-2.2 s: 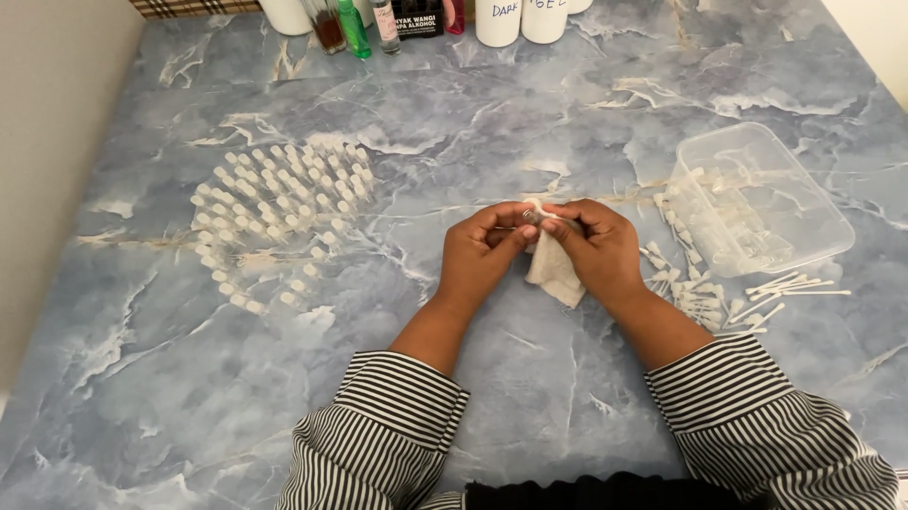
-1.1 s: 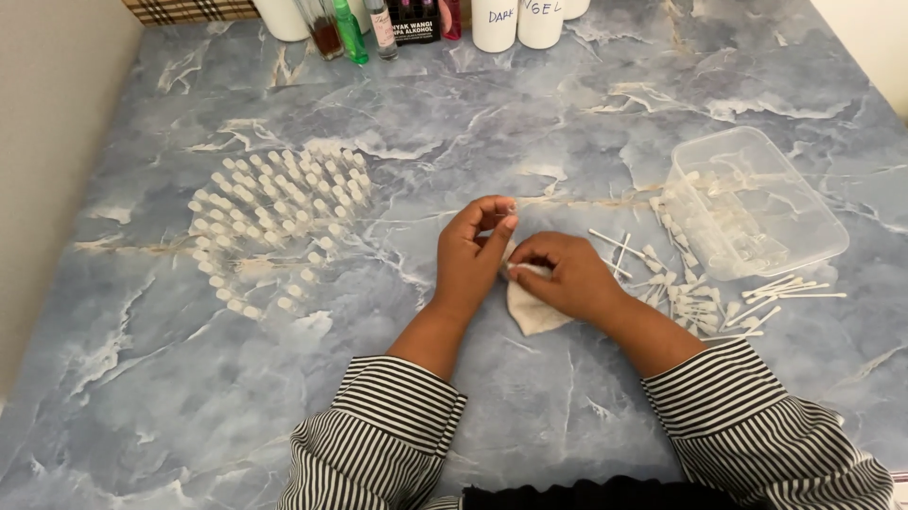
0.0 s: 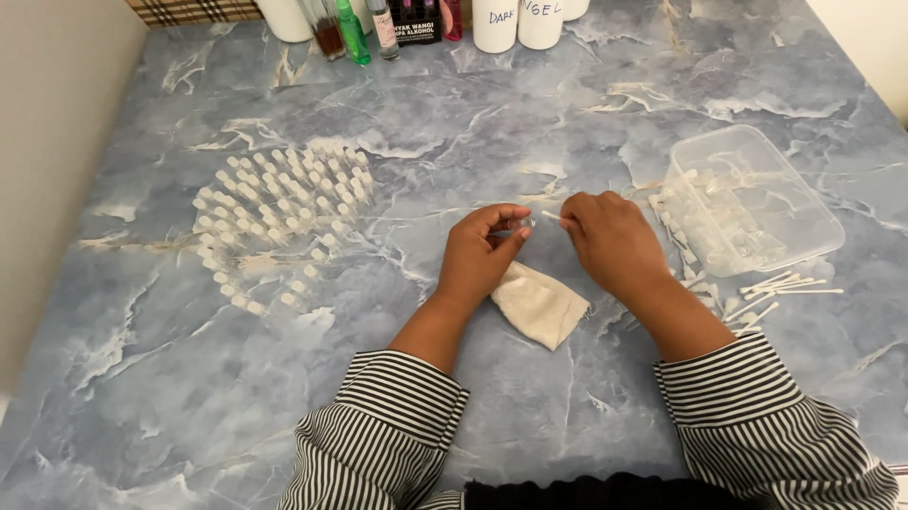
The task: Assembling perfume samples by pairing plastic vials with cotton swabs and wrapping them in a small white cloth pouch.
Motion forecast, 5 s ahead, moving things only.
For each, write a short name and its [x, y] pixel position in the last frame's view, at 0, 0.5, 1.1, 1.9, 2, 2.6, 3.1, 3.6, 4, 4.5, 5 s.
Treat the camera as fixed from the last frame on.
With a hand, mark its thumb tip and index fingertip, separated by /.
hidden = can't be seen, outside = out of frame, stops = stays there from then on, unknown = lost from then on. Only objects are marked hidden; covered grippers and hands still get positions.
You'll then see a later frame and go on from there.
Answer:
white cotton swab: [565, 221] [550, 225] [540, 225] [543, 226] [544, 229] [544, 234] [543, 231] [546, 228] [544, 229] [545, 233] [571, 220]
right hand: [566, 221]/[571, 222] [559, 224]/[568, 227] [544, 230]/[548, 218] [549, 224]/[553, 225] [552, 227]/[554, 229] [551, 231]/[552, 232] [550, 230]/[550, 231] [552, 227]/[552, 227] [551, 229]/[551, 229] [553, 232]/[553, 231] [584, 220]/[584, 219]

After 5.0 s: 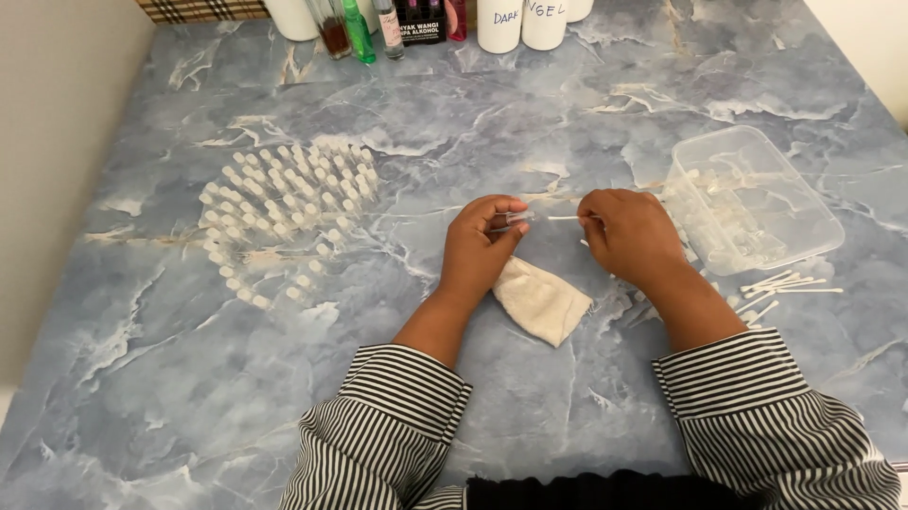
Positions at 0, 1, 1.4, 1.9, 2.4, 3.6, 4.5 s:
small clear plastic vial: [516, 217] [533, 226] [533, 228] [532, 217] [535, 219] stops
left hand: [522, 226]/[523, 206] [544, 237]/[540, 216] [539, 236]/[536, 214] [536, 227]/[530, 204] [537, 230]/[534, 206] [535, 228]/[534, 209] [541, 233]/[539, 213]
right hand: [587, 219]/[588, 218] [544, 236]/[539, 219] stops

